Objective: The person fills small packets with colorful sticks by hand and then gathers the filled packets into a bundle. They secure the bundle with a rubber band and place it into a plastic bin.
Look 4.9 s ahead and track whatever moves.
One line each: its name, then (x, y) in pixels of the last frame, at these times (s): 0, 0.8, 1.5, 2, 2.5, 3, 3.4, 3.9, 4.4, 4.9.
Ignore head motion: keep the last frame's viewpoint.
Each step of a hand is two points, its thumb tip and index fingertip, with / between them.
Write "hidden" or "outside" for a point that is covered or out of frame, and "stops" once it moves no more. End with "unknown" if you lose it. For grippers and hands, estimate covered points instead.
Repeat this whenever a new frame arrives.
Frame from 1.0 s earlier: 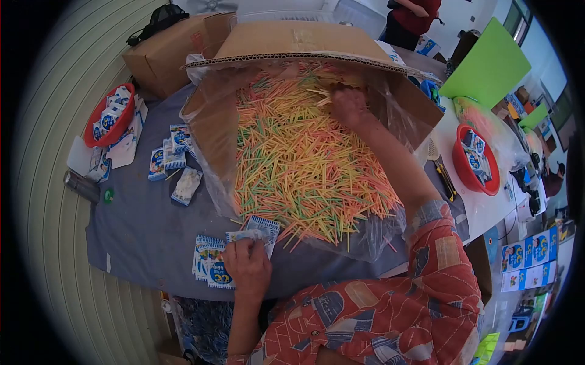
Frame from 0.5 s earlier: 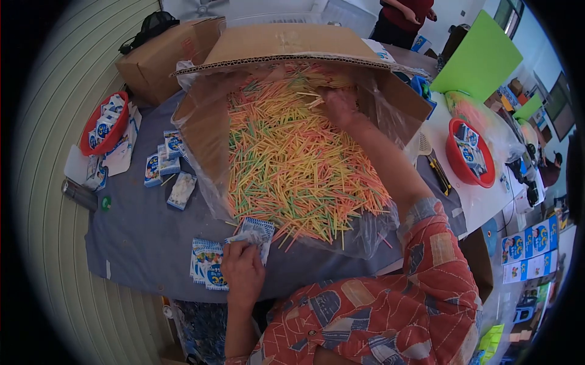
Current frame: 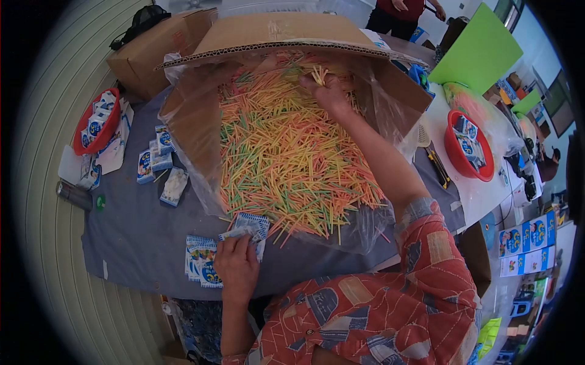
bunch of yellow sticks: (319, 78) (307, 103) (346, 82) (413, 61) (400, 95) (399, 116) (385, 134) (364, 137) (351, 144) (346, 143)
left hand: (249, 246)/(249, 241) (251, 247)/(249, 241) (253, 248)/(248, 244) (251, 247)/(248, 244) (252, 249)/(249, 244) (258, 249)/(252, 244) (269, 252)/(253, 245) (264, 253)/(253, 246) (268, 258)/(253, 245) (262, 255)/(253, 244)
right hand: (300, 78)/(299, 79) (291, 108)/(300, 95) (320, 65)/(300, 87) (436, 36)/(391, 16) (399, 74)/(346, 74) (390, 95)/(350, 104) (369, 116)/(334, 129) (345, 122)/(312, 138) (332, 129)/(304, 147) (326, 126)/(301, 144)

